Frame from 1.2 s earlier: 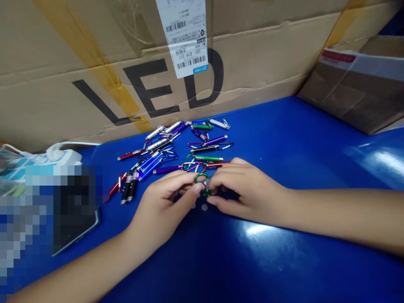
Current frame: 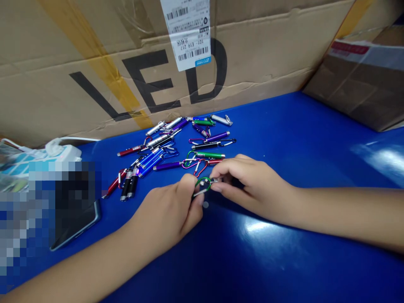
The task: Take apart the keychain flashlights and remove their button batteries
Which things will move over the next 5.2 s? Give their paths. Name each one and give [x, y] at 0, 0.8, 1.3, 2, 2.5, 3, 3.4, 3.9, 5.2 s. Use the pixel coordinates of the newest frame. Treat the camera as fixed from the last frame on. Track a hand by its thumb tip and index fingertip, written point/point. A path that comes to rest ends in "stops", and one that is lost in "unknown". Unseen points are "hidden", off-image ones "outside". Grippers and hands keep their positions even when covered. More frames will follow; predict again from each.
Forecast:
green carabiner clip: [201, 186] [205, 177] [195, 185] [190, 187] stops
blue keychain flashlight: [150, 164] [150, 164] [150, 164] [148, 166] [146, 167] [192, 169] [203, 180] [203, 179] [208, 189]
silver end cap: [214, 180] [209, 186] [216, 187] [219, 190] stops
left hand: [198, 193]/[193, 198] [197, 183]/[192, 188] [187, 191]/[178, 196] [154, 161]/[146, 163] [154, 165]/[151, 166] [188, 176]/[188, 164] [202, 188]/[202, 173] [197, 182]/[196, 181] [201, 186]/[199, 208]
right hand: [212, 183]/[213, 182] [205, 191]/[215, 196] [217, 191]/[218, 183] [223, 156]/[221, 157] [224, 155]/[221, 157] [218, 182]/[208, 160] [217, 180]/[212, 172] [216, 185]/[215, 179] [224, 182]/[223, 189]

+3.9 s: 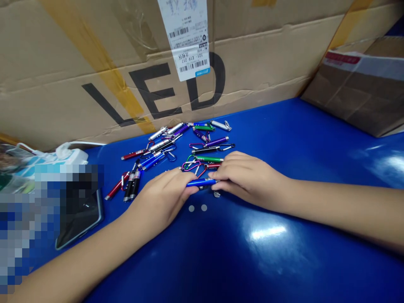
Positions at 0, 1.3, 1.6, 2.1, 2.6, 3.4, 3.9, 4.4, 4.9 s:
blue keychain flashlight: [201, 183] [206, 192] [192, 197] [191, 199] [185, 189] [193, 190] hidden hidden hidden
blue carabiner clip: hidden hidden hidden hidden hidden hidden [202, 203] [201, 190] [208, 200]
silver end cap: hidden hidden hidden hidden hidden [215, 180] [211, 192] [211, 187] [211, 192]
left hand: [195, 185]/[195, 184] [199, 189]/[198, 211] [194, 198]/[197, 198] [193, 201]/[194, 200] [188, 192]/[189, 189] [193, 194]/[195, 190] [208, 209]/[212, 187] [199, 193]/[202, 187] [201, 197]/[208, 202]
right hand: [213, 188]/[213, 183] [220, 186]/[221, 192] [217, 191]/[217, 193] [220, 187]/[214, 184] [218, 188]/[215, 183] [215, 184]/[214, 180] [214, 198]/[214, 189] [216, 194]/[211, 184] [214, 196]/[210, 189]

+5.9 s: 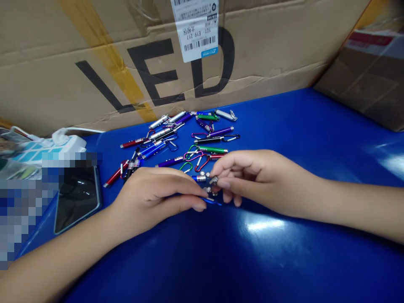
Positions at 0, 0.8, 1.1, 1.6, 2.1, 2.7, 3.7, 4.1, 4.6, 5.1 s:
blue carabiner clip: [212, 201] [207, 211] [204, 210] stops
blue keychain flashlight: [152, 150] [152, 150] [152, 150] [152, 150] [213, 182] [243, 139] [236, 134] [243, 114] [241, 126] [241, 130]
blue carabiner clip with end cap: [172, 145] [172, 145] [172, 145] [172, 145] [214, 201] hidden hidden hidden hidden hidden
red keychain flashlight: [217, 157] [217, 157] [217, 157] [217, 157] [217, 157] [217, 157] [217, 157] [229, 157] [204, 129] [198, 125]
green keychain flashlight: [213, 149] [213, 149] [213, 149] [213, 149] [213, 149] [213, 149] [208, 126] [198, 120] stops
silver end cap: [213, 180] hidden hidden hidden hidden [233, 182] stops
left hand: [204, 203]/[208, 199] [203, 217]/[203, 213] [167, 154]/[165, 152] [161, 151]/[160, 147] [194, 191]/[203, 183] [185, 160]/[187, 151] [197, 133]/[207, 130] [223, 160]/[224, 156] [199, 133]/[200, 131] [194, 147]/[186, 147]
right hand: [216, 181]/[214, 182] [232, 182]/[235, 186] [230, 178]/[237, 186] [226, 186]/[228, 193] [218, 197]/[202, 177] [234, 146]/[231, 140] [232, 130]/[233, 140] [242, 108]/[242, 123] [237, 119]/[238, 132] [232, 128]/[231, 133]

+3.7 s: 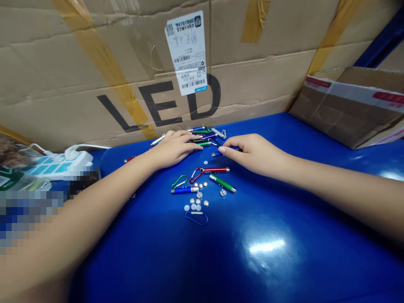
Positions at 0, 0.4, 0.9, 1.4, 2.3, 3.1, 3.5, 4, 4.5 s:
blue keychain flashlight: [221, 152] [225, 137] [224, 146] [226, 149] [218, 169] [207, 165] [207, 165] [206, 171] [205, 172]
red keychain flashlight: [216, 170] [218, 170] [198, 146] [193, 143] stops
green keychain flashlight: [202, 144] [193, 139] stops
left hand: [192, 150]/[202, 147] [213, 173]/[215, 170] [194, 150]/[196, 148] [190, 162]/[183, 162] [194, 166]/[194, 168] [201, 173]/[201, 164] [201, 173]/[202, 164] [204, 177]/[206, 170] [204, 179]/[205, 172]
right hand: [219, 148]/[222, 156] [226, 132]/[228, 143] [223, 140]/[225, 150] [220, 147]/[221, 150] [215, 173]/[211, 171] [212, 172]/[219, 174] [213, 168]/[213, 171] [211, 175]/[214, 178] [211, 175]/[214, 176]

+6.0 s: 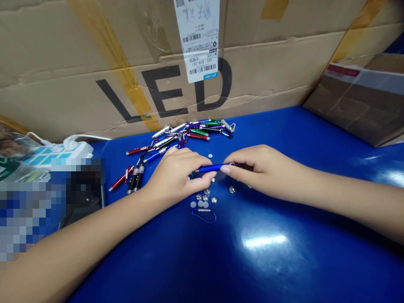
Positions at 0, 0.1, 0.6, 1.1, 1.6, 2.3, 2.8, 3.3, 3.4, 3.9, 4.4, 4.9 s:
blue keychain flashlight: [211, 168] [212, 168] [213, 166] [213, 168] [213, 164] [210, 165] [210, 170] [212, 171] [213, 171] [202, 167] [197, 166] [204, 164]
blue carabiner clip with end cap: hidden hidden hidden hidden hidden hidden hidden hidden hidden [227, 170] [233, 158] [226, 165]
left hand: [213, 172]/[211, 168] [213, 172]/[211, 169] [214, 171]/[212, 165] [214, 172]/[212, 167] [211, 163]/[209, 166] [212, 168]/[213, 162] [216, 173]/[215, 167] [219, 177]/[207, 173] [217, 172]/[207, 178] [208, 169]/[209, 166] [204, 169]/[207, 167] [202, 167]/[212, 160]
right hand: [220, 169]/[231, 180] [220, 169]/[232, 180] [219, 168]/[240, 178] [219, 170]/[240, 180] [221, 169]/[232, 176] [223, 174]/[235, 175] [220, 177]/[233, 177] [223, 172]/[232, 175] [228, 168]/[233, 172] [224, 175]/[229, 171] [225, 162]/[227, 161] [223, 171]/[218, 166]

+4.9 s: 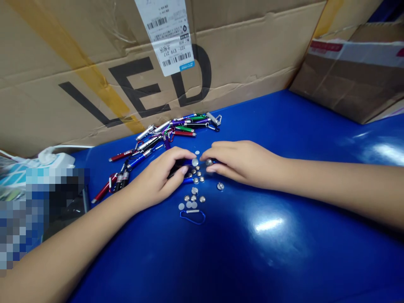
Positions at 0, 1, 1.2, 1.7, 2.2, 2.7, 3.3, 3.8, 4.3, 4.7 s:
blue keychain flashlight: [187, 163] [184, 197] [178, 182] [180, 185] [177, 180] [186, 183] [188, 187] [186, 183] [176, 181] [174, 183]
blue carabiner clip with end cap: [211, 162] [212, 181] [210, 167] [206, 164] [206, 158] [206, 157] [203, 160] [199, 165] [197, 164] [200, 165]
left hand: [185, 167]/[195, 158] [201, 185]/[203, 180] [196, 174]/[192, 172] [194, 175]/[193, 171] [193, 170]/[192, 167] [199, 174]/[198, 172] [197, 174]/[200, 167] [196, 169]/[193, 166] [189, 165]/[189, 160] [189, 168]/[191, 161]
right hand: [207, 170]/[204, 164] [202, 193]/[210, 187] [207, 176]/[200, 166] [206, 170]/[188, 151] [205, 166]/[200, 151] [203, 166]/[199, 152] [202, 164]/[193, 155] [209, 170]/[195, 160] [203, 174]/[193, 168] [199, 177]/[190, 167]

